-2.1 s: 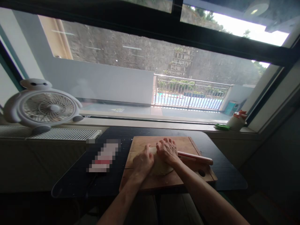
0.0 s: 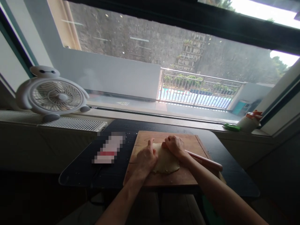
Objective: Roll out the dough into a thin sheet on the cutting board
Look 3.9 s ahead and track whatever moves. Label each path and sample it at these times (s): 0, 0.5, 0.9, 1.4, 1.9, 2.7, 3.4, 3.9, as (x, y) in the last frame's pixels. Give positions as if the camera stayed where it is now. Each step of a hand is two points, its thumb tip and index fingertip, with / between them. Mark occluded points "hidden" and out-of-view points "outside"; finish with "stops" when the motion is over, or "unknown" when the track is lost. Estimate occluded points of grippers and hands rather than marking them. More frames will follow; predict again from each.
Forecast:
wooden rolling pin: (192, 156) (192, 154) (190, 151) (190, 151) (190, 150) (191, 151) (192, 152) (190, 146)

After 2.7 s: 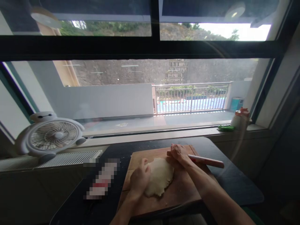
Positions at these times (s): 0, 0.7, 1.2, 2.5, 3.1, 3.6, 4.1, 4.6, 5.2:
wooden rolling pin: (184, 164) (185, 165) (184, 158) (182, 154) (185, 160) (183, 160) (182, 156) (184, 164) (185, 166)
left hand: (148, 165)/(146, 160) (147, 168)/(146, 160) (147, 168)/(146, 159) (153, 158)/(153, 153) (147, 169)/(146, 161) (148, 169)/(145, 160) stops

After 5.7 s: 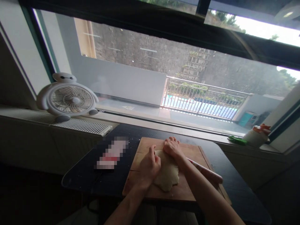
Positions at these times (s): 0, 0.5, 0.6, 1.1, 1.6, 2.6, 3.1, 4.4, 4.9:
wooden rolling pin: (193, 164) (193, 164) (192, 164) (190, 161) (190, 162) (192, 161) (201, 171) (191, 164) (192, 165)
left hand: (156, 156)/(155, 146) (154, 156)/(154, 146) (154, 156)/(154, 146) (153, 156)/(154, 146) (154, 156)/(154, 146) (154, 155)/(154, 146) (168, 145)/(166, 146) (156, 155)/(154, 146) (156, 153)/(155, 146)
right hand: (166, 143)/(166, 144) (164, 144)/(163, 145) (165, 141)/(165, 143) (163, 145)/(162, 144) (161, 147)/(160, 145) (165, 138)/(165, 141) (177, 145)/(177, 149) (170, 143)/(171, 142) (169, 145)/(168, 147)

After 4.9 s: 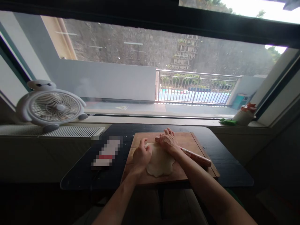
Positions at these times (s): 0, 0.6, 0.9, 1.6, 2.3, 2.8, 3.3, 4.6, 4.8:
wooden rolling pin: (183, 151) (191, 142) (191, 143) (185, 146) (180, 148) (179, 143) (180, 145) (190, 144) (191, 143)
flattened sheet of dough: (159, 159) (161, 153) (159, 156) (160, 157) (160, 157) (160, 157) (160, 157) (159, 153) (158, 158)
left hand: (148, 146)/(146, 139) (152, 142)/(151, 140) (147, 148)/(147, 143) (151, 150)/(148, 141) (149, 150)/(148, 141) (149, 150)/(147, 141) (149, 150)/(148, 141) (154, 139)/(154, 133) (149, 149)/(147, 141)
right hand: (160, 136)/(160, 138) (174, 131)/(173, 136) (172, 132)/(172, 137) unknown

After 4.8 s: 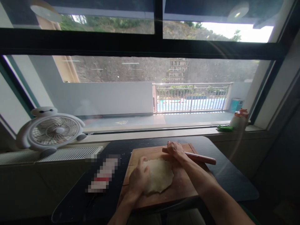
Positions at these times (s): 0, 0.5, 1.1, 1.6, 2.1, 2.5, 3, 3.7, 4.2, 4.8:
wooden rolling pin: (189, 156) (178, 159) (178, 159) (178, 161) (178, 165) (179, 161) (177, 161) stops
right hand: (165, 148)/(167, 149) (156, 149)/(158, 150) (156, 149)/(157, 151) (155, 152)/(157, 154) (152, 157)/(152, 155) (156, 148)/(158, 152) (151, 149)/(154, 154) (148, 154)/(148, 152) (146, 155)/(147, 154) (146, 154)/(146, 152)

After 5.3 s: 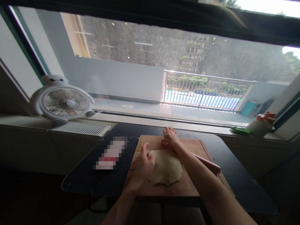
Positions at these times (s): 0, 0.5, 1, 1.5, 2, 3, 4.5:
wooden rolling pin: (195, 161) (201, 164) (192, 157) (185, 155) (185, 153) (185, 153) (182, 150)
left hand: (151, 153)/(150, 143) (170, 146)/(168, 148) (153, 153)/(153, 148) (154, 155)/(152, 145) (154, 155)/(152, 145) (152, 156)/(151, 147) (148, 164)/(146, 151)

